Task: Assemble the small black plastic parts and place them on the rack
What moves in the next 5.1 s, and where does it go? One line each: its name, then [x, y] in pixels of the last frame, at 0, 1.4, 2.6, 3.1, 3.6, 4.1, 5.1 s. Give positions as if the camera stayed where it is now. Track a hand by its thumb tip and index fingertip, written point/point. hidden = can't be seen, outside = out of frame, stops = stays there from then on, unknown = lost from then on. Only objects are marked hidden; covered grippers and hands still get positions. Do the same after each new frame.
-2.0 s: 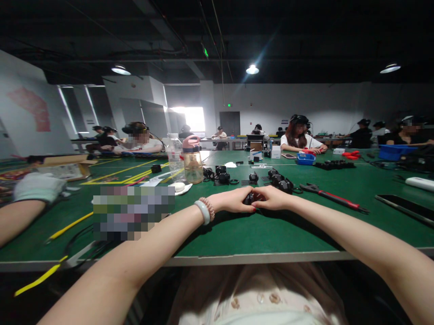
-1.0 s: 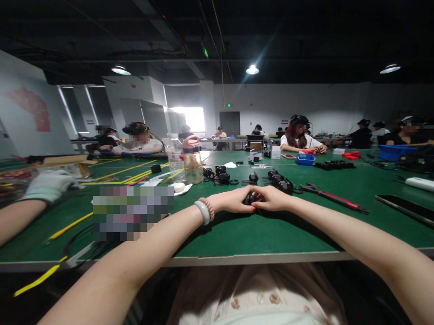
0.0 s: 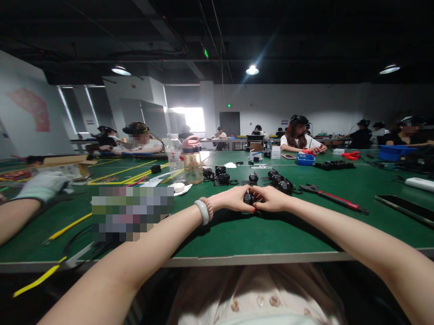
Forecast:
left hand: [254, 212]/[254, 195] [249, 202]/[253, 192] [255, 210]/[255, 196] stops

